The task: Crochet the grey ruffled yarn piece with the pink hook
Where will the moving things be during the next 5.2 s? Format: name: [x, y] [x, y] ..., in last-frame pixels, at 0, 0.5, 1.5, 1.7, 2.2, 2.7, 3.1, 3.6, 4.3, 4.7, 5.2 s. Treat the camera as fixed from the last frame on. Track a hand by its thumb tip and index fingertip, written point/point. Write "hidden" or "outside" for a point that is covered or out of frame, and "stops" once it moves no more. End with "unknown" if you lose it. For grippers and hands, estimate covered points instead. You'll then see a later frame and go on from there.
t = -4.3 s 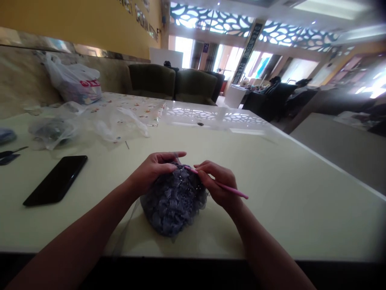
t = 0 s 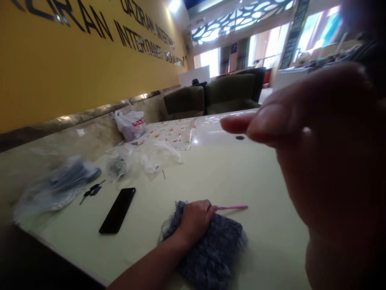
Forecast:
grey ruffled crochet piece: [208, 246] [213, 242] [205, 279] [205, 271] [216, 256] [219, 273] [242, 245] [263, 246] [264, 255] [241, 285] outside
pink crochet hook: [226, 208] [218, 208] [244, 249] [241, 238] [263, 233] [270, 242] [306, 236] [365, 240] [339, 240] [299, 256] [305, 264]
left hand: [217, 206]/[214, 218] [217, 204]/[214, 217] [220, 224]/[224, 198] [222, 222]/[219, 192] [201, 200]/[204, 191] [199, 201]/[207, 189] [202, 195]/[209, 186] [195, 162]/[205, 165] [223, 192]/[221, 161] [249, 220]/[225, 167] [242, 226]/[235, 176]

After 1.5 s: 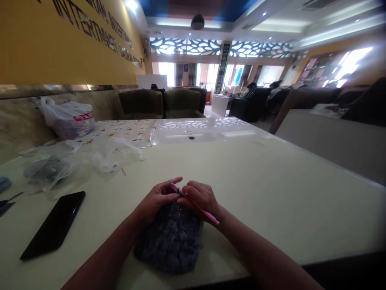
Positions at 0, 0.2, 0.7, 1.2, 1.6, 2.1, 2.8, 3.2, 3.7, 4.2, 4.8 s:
grey ruffled crochet piece: [171, 238] [170, 234] [178, 219] [180, 226] [194, 201] [205, 193] [206, 201] [194, 226] [193, 231] [182, 226] [187, 219]
pink crochet hook: [196, 205] [194, 201] [206, 191] [209, 193] [224, 182] [240, 173] [235, 179] [221, 194] [223, 194] [220, 193] [209, 204]
left hand: [180, 194]/[182, 178] [181, 193]/[179, 175] [165, 183]/[167, 177] [163, 183]/[169, 173] [167, 172]/[172, 167] [163, 142]/[170, 144] [182, 171]/[180, 149] [198, 183]/[182, 154] [194, 188]/[189, 160] [187, 191]/[185, 157] [183, 170]/[183, 177]
right hand: [178, 200]/[184, 200] [177, 194]/[179, 194] [190, 184]/[188, 185] [192, 186]/[188, 186] [206, 172]/[204, 172] [222, 161]/[218, 162] [216, 170]/[213, 171] [203, 186]/[200, 183] [205, 188]/[201, 187] [202, 189]/[200, 194] [193, 187]/[201, 195]

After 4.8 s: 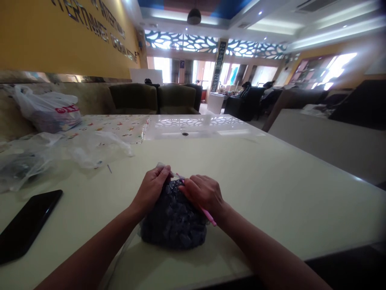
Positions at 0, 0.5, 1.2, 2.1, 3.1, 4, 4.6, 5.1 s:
grey ruffled crochet piece: [174, 219] [176, 219] [173, 221] [174, 224] [168, 232] [166, 236] [162, 246] [174, 247]
pink crochet hook: [198, 202] [197, 200] [202, 200] [204, 197] [198, 205] [211, 191] [213, 192] [205, 203]
left hand: [171, 166]/[172, 173] [169, 165]/[175, 166] [174, 169]/[180, 171] [176, 173]/[175, 185] [185, 195]/[188, 166] [173, 195]/[186, 169] [169, 201]/[190, 176] [187, 204]/[196, 180]
right hand: [181, 184]/[190, 193] [181, 185]/[192, 192] [183, 193]/[186, 194] [187, 196]/[187, 191] [180, 205]/[188, 196] [197, 190]/[194, 197] [200, 196]/[197, 200] [189, 207]/[190, 200]

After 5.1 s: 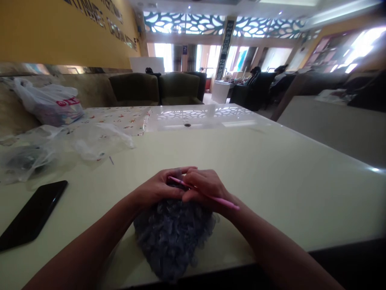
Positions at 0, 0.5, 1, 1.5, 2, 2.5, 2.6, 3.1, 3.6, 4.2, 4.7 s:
grey ruffled crochet piece: [173, 235] [176, 213] [173, 213] [173, 208] [175, 211] [171, 206] [166, 201] [173, 209] [172, 207] [179, 214] [180, 211]
pink crochet hook: [204, 193] [210, 184] [211, 176] [199, 190] [207, 182] [212, 176] [216, 174] [211, 175] [211, 178] [202, 196] [200, 193]
left hand: [186, 194]/[196, 170] [179, 170]/[190, 169] [177, 181]/[181, 177] [180, 177]/[181, 175] [178, 177]/[184, 160] [172, 176]/[180, 165] [170, 174]/[177, 160] [173, 177]/[179, 153] [174, 175]/[177, 149] [183, 182]/[189, 161] [185, 179]/[187, 158]
right hand: [187, 197]/[190, 190] [190, 178]/[188, 176] [195, 178]/[191, 182] [179, 182]/[189, 183] [190, 183]/[189, 179] [198, 173]/[188, 179] [201, 171]/[189, 179] [198, 171]/[194, 179] [193, 173]/[195, 182] [183, 196]/[190, 186] [181, 188]/[192, 186]

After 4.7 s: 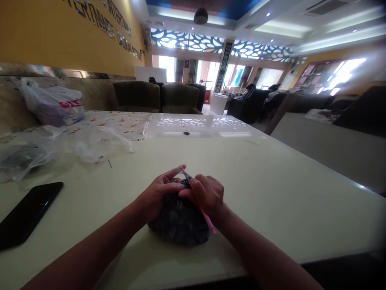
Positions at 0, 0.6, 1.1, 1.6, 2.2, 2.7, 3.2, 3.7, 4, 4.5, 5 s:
grey ruffled crochet piece: [178, 217] [176, 217] [182, 221] [175, 224] [169, 227] [171, 229] [163, 223] [165, 226] [173, 235] [179, 222] [166, 223]
pink crochet hook: [198, 200] [209, 189] [221, 180] [201, 201] [196, 203] [195, 207] [208, 187] [210, 189] [201, 197] [209, 187] [208, 188]
left hand: [184, 186]/[186, 165] [177, 184]/[184, 166] [172, 174]/[175, 162] [184, 187]/[175, 155] [179, 192]/[181, 162] [181, 194]/[190, 172] [164, 187]/[180, 168] [171, 190]/[183, 171] [185, 193]/[193, 182] [174, 174]/[178, 157] [172, 185]/[177, 176]
right hand: [180, 194]/[191, 193] [195, 187]/[193, 190] [213, 172]/[202, 178] [183, 206]/[188, 192] [183, 190]/[186, 195] [182, 192]/[184, 197] [192, 184]/[191, 194] [191, 185]/[190, 195] [185, 185]/[182, 186] [194, 179]/[189, 182] [192, 186]/[188, 191]

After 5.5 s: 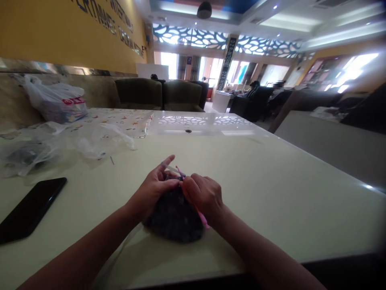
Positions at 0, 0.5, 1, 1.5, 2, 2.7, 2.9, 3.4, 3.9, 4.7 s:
grey ruffled crochet piece: [174, 216] [169, 217] [181, 214] [176, 224] [169, 219] [180, 220] [180, 207] [176, 220] [173, 226] [166, 217]
pink crochet hook: [192, 199] [206, 189] [215, 180] [199, 195] [207, 195] [213, 187] [212, 182] [207, 185] [210, 182] [204, 195]
left hand: [181, 181]/[176, 157] [169, 177]/[174, 154] [175, 184]/[182, 176] [187, 186]/[179, 157] [167, 178]/[178, 159] [173, 172]/[181, 175] [168, 165]/[176, 156] [176, 188]/[179, 154] [174, 189]/[179, 156] [174, 182]/[176, 160]
right hand: [184, 182]/[189, 192] [190, 183]/[189, 190] [200, 170]/[200, 181] [183, 183]/[186, 191] [192, 182]/[192, 190] [197, 175]/[194, 183] [197, 173]/[194, 183] [191, 180]/[189, 187] [195, 178]/[191, 185] [186, 184]/[189, 194]

